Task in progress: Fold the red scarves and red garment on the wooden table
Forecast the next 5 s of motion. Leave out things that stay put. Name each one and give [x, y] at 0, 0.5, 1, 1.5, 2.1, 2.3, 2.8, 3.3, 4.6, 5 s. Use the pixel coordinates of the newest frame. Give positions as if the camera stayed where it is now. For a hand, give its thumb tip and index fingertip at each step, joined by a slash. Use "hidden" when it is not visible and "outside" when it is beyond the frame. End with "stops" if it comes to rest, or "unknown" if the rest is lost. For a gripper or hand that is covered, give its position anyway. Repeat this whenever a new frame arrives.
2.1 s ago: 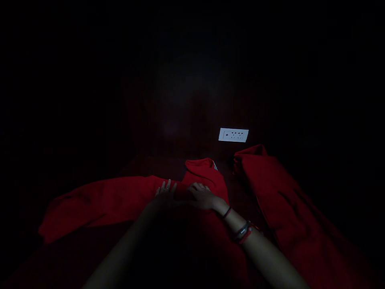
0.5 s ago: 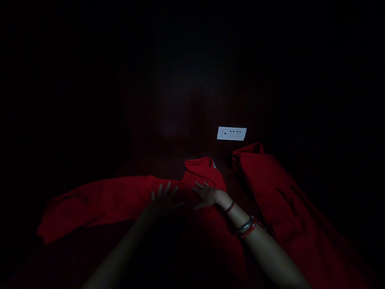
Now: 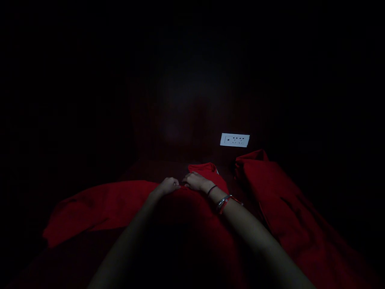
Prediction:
red fringed scarf: [189, 204] [189, 204] [189, 206] [195, 205] [193, 200] [195, 202] [197, 200] [199, 199] [199, 209] [199, 209]
left hand: [179, 187]/[179, 189] [175, 184]/[175, 183] [183, 203]/[183, 191] [190, 182]/[187, 181] [185, 187]/[185, 184] [188, 184]/[184, 176] [200, 192]/[193, 181] [199, 189]/[191, 179] [211, 200]/[202, 184] [207, 206]/[201, 188]
right hand: [186, 185]/[183, 184] [185, 182]/[185, 179] [193, 195]/[192, 187] [206, 168]/[205, 169] [196, 161]/[194, 162] [200, 161]/[199, 163] [211, 166]/[213, 165] [206, 165]/[205, 162] [214, 196]/[216, 182] [215, 203]/[216, 189]

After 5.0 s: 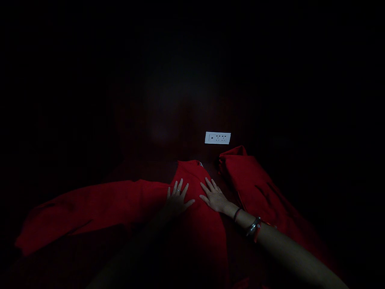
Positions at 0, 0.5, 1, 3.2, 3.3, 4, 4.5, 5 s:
left hand: [193, 200]/[188, 184] [186, 211]/[184, 194] [184, 227]/[190, 208] unknown
right hand: [200, 196]/[201, 184] [203, 216]/[203, 196] [218, 218]/[214, 202] [220, 255]/[209, 242] [216, 261]/[205, 248] [214, 279]/[201, 260] [218, 260]/[208, 235] [207, 228]/[206, 206]

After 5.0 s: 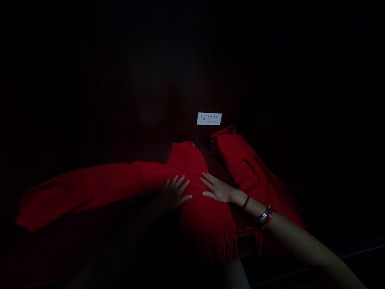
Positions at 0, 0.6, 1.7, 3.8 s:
red fringed scarf: [183, 180] [188, 178] [187, 178] [167, 176]
left hand: [190, 196]/[189, 180] [183, 175]/[182, 173] [183, 179]/[184, 180] [122, 160]/[124, 156]
right hand: [202, 195]/[201, 179] [209, 176]/[207, 169] [204, 177]/[201, 169] [140, 168]/[135, 163]

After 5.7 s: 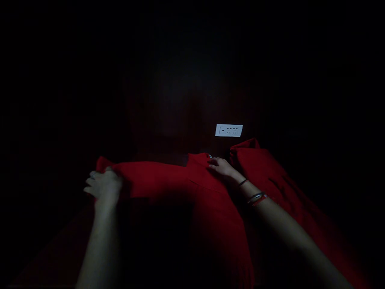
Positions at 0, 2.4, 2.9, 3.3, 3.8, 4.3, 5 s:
red fringed scarf: [189, 185] [195, 178] [196, 179] [192, 182] [188, 186] [187, 185] [195, 186]
left hand: [118, 172]/[114, 168] [186, 152]/[187, 153] [192, 152]/[186, 151] [178, 159]/[171, 157] [151, 182]/[147, 179] unknown
right hand: [209, 166]/[208, 162] [206, 153]/[206, 152] [206, 154]/[206, 153] [205, 161]/[205, 157] [187, 186]/[186, 178] [161, 189]/[159, 186] [196, 165]/[194, 160]

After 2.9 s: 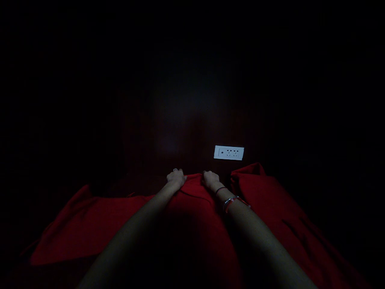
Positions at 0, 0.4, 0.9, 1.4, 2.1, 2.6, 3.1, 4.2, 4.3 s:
red fringed scarf: [189, 212] [184, 217] [179, 223] [178, 221] [187, 225] [193, 228] [205, 221] stops
left hand: [187, 176]/[181, 174] [168, 186]/[162, 183] [132, 216]/[128, 211] unknown
right hand: [204, 179]/[204, 177] [201, 189]/[201, 184] [176, 226]/[176, 212] [142, 228]/[141, 223] [189, 196]/[188, 188] [191, 211]/[189, 203] [268, 167]/[267, 161] unknown

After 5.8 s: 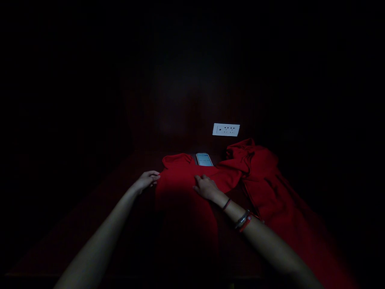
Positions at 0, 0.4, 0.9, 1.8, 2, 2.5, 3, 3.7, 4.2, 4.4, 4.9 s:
red fringed scarf: [185, 187] [186, 187] [186, 189] [187, 189] [189, 188] [194, 182] [194, 188] [194, 189] stops
left hand: [162, 176]/[160, 175] [161, 173]/[161, 172] [159, 175]/[161, 173] [163, 171]/[164, 170] [167, 172]/[167, 167] [176, 193]/[174, 165] [172, 174]/[176, 170] [166, 176]/[173, 169] [163, 177]/[168, 177] [163, 179]/[165, 179] [167, 178]/[172, 175]
right hand: [194, 186]/[195, 177] [181, 204]/[179, 199] [161, 208]/[160, 207] [203, 169]/[204, 163] [205, 170]/[205, 167] [227, 140]/[227, 144] [201, 169]/[198, 166] [182, 177]/[182, 180] [184, 184]/[180, 179] [184, 184]/[183, 182] [181, 180]/[180, 180]

